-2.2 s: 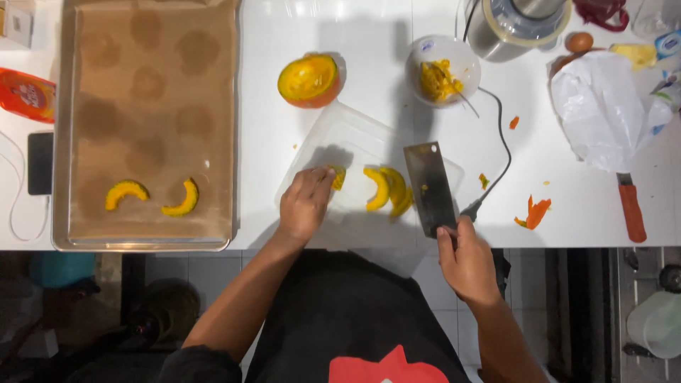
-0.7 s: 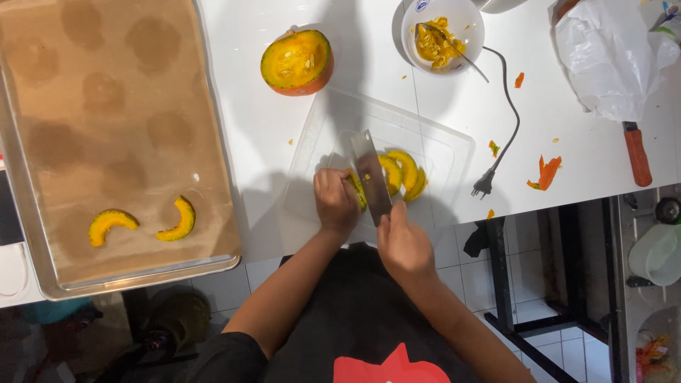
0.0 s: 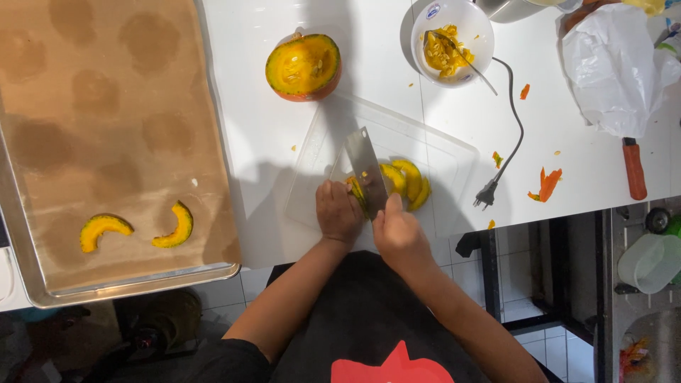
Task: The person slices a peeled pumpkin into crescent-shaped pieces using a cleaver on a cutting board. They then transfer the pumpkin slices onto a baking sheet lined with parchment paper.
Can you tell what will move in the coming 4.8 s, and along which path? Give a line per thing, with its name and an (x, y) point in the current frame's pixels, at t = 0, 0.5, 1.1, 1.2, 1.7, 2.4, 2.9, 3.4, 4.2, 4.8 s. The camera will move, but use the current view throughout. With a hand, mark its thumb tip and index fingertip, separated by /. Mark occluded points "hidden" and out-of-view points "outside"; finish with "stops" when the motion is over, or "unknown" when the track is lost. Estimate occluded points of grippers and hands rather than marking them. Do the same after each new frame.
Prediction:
cleaver with red handle: (368, 177) (369, 195) (386, 187) (383, 189) (371, 189) (368, 189) (375, 182) (372, 182) (362, 177) (354, 171)
pumpkin wedge: (354, 190) (357, 194) (355, 195) (356, 196) (354, 194) (358, 195) (354, 193) (352, 200) (348, 197) (349, 204)
left hand: (344, 192)/(347, 195) (345, 195)/(348, 195) (341, 194)/(350, 197) (340, 194)/(349, 198) (340, 195)/(348, 197) (342, 195)/(348, 199) (335, 191)/(346, 196) (358, 212)/(346, 192) (351, 212)/(343, 196) (350, 213)/(341, 200)
right hand: (381, 212)/(391, 197) (376, 227)/(387, 218) (391, 221)/(400, 215) (391, 226)/(401, 216) (382, 227)/(394, 212) (373, 227)/(384, 219) (382, 215)/(390, 215) (378, 222)/(393, 206) (372, 214)/(386, 197) (362, 206)/(377, 187)

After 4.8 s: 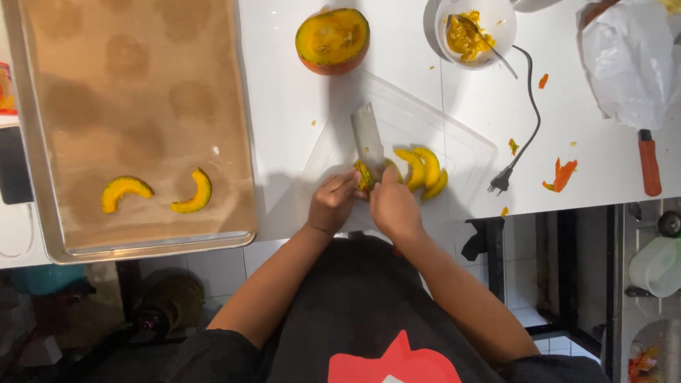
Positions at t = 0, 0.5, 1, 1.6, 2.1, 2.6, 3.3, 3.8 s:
cleaver with red handle: (369, 146) (368, 146) (382, 149) (386, 160) (387, 165) (372, 168) (369, 170) (374, 169)
pumpkin wedge: (364, 176) (362, 178) (360, 176) (343, 172) (353, 178) (350, 175) (355, 183) (359, 184)
left hand: (364, 183)/(356, 171) (362, 187)/(357, 174) (367, 196)/(354, 173) (338, 177)/(339, 172) (344, 176)/(336, 170) (343, 180)/(334, 170) (350, 184)/(341, 182) (359, 186)/(348, 179)
right hand: (375, 180)/(391, 163) (374, 187)/(386, 170) (386, 181)/(397, 180) (389, 197)/(403, 190) (392, 200)/(403, 192) (382, 207)/(393, 195) (382, 209)/(391, 197) (386, 210)/(396, 197)

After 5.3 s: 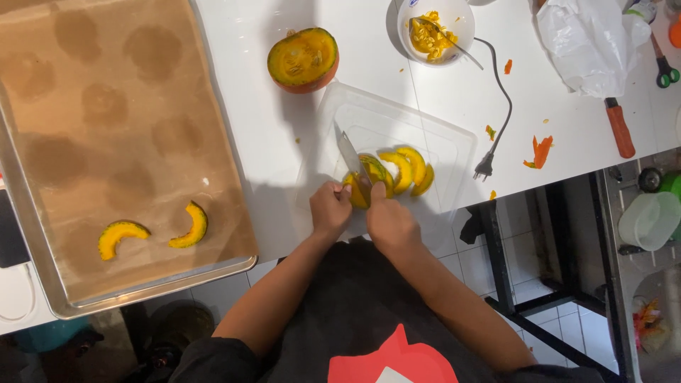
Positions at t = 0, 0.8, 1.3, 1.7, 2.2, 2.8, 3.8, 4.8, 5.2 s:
cleaver with red handle: (354, 165) (366, 173) (353, 172) (354, 167) (357, 175) (363, 171) (506, 144) (379, 197) (375, 193)
pumpkin wedge: (355, 190) (354, 193) (353, 192) (352, 191) (354, 198) (358, 200) (356, 187) (330, 200) (352, 194)
left hand: (347, 185)/(343, 193) (346, 190)/(344, 196) (346, 189)/(344, 196) (349, 190)/(345, 194) (350, 191)/(344, 196) (349, 195)/(346, 201) (437, 187)/(430, 192) (328, 216)/(325, 216) (356, 208)/(348, 207)
right hand: (379, 205)/(382, 181) (381, 209)/(391, 190) (373, 205)/(379, 186) (373, 204)/(382, 190) (369, 210)/(378, 191) (370, 203)/(382, 193) (506, 187)/(512, 155) (398, 227)/(400, 206) (383, 229)/(390, 214)

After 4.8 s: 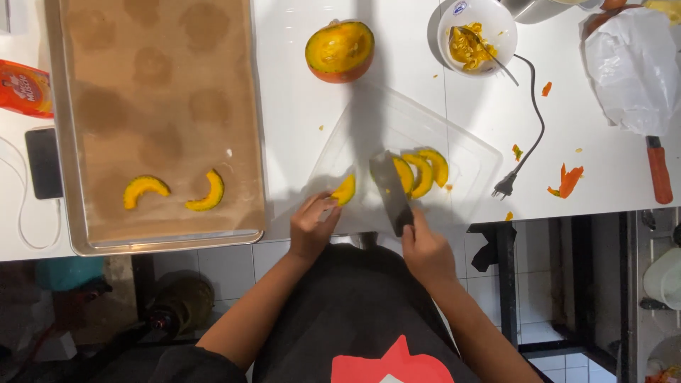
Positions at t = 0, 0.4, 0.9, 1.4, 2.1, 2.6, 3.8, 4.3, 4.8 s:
cleaver with red handle: (392, 194) (389, 189) (385, 179) (379, 174) (384, 157) (444, 152) (462, 142) stops
pumpkin wedge: (344, 190) (367, 189) (368, 190) (368, 190) (368, 193) (376, 180) hidden hidden hidden
handful of pumpkin crescents: hidden hidden hidden hidden hidden (420, 171) (417, 173) (441, 165) (261, 168)
left hand: (339, 205)/(336, 204) (367, 203)/(360, 201) (365, 207)/(367, 177) (362, 204)/(369, 179) (366, 204)/(371, 182) (376, 208)/(365, 169) (425, 200)/(399, 152) (435, 172)/(415, 144) (255, 186)/(258, 170)
right hand: (406, 229)/(411, 208) (391, 229)/(400, 214) (384, 221)/(395, 214) (379, 216)/(390, 201) (377, 201)/(399, 189) (444, 201)/(451, 189) (427, 178)/(422, 156) (444, 161)/(443, 143) (259, 169)/(257, 148)

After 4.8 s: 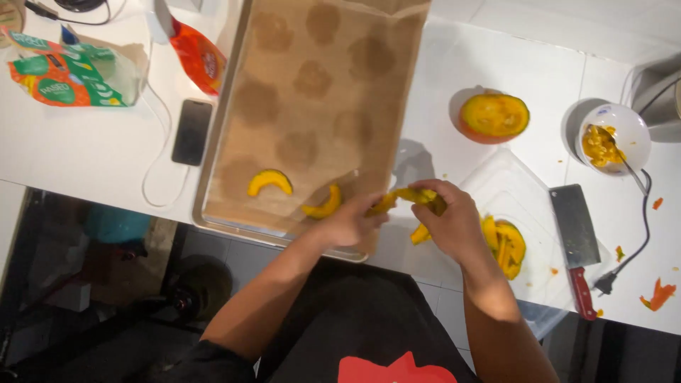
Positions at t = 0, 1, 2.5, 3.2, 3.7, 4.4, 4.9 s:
bunch of pumpkin slices: (510, 249) (510, 249) (510, 249) (510, 249) (504, 240) (516, 239) (523, 249)
pumpkin crescent slice: hidden (244, 157) (228, 129) (266, 140) stops
left hand: (388, 214)/(387, 199) (263, 156)/(261, 156) (246, 148)/(249, 142) (255, 156)/(266, 138) (257, 159)/(264, 141) (252, 157)/(255, 140) (254, 157)/(255, 141)
right hand: (415, 203)/(417, 184) (336, 110)/(329, 98) (284, 115)/(288, 104) (506, 242)/(524, 233) (490, 251)/(518, 230) (511, 247)/(524, 231) (532, 248)/(535, 236)

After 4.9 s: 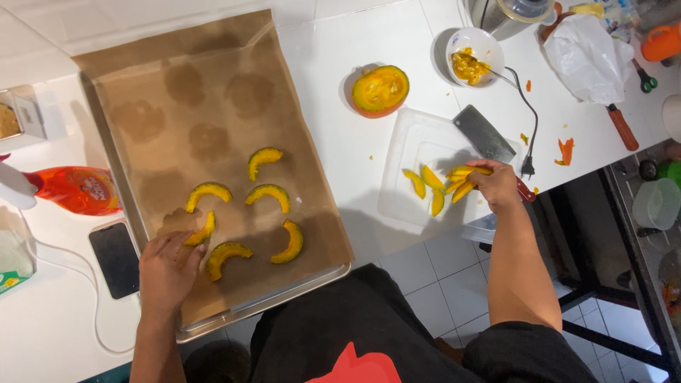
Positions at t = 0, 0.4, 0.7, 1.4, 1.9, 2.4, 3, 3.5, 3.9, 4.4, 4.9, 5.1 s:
bunch of pumpkin slices: (464, 179) (459, 155) (284, 150) (239, 118) (240, 95) (216, 110) (193, 122) (221, 69) (235, 74) stops
bunch of small pumpkin slices: (428, 186) (428, 186) (428, 186) (428, 186) (428, 186) (428, 186) (428, 186) (428, 186) (428, 186) (425, 184) (422, 173) (416, 170)
pumpkin crescent slice: (203, 230) (198, 230) (189, 231) stops
pumpkin crescent slice: hidden hidden hidden hidden hidden hidden hidden (138, 127) (143, 109) stops
short pumpkin slice: hidden hidden hidden (212, 141) (225, 136) (215, 141) (201, 146) stops
left hand: (201, 246)/(192, 233) (201, 243)/(190, 233) (224, 170)/(235, 161) (174, 159)/(167, 151) (219, 149)/(213, 133) (212, 116)/(203, 106) (183, 124)/(173, 126) (141, 132)/(136, 136) (143, 117)/(126, 111) (133, 222)/(114, 208) (137, 233)/(118, 221) (141, 240)/(121, 228)
right hand: (469, 175)/(466, 165) (466, 152)/(464, 135) (293, 141)/(280, 124) (239, 108)/(249, 109) (240, 88)/(250, 91) (217, 110)/(221, 106) (202, 124)/(209, 118) (224, 72)/(229, 60) (316, 102)/(318, 81) (429, 192)/(443, 172) (420, 181)/(432, 166) (414, 179)/(425, 167)

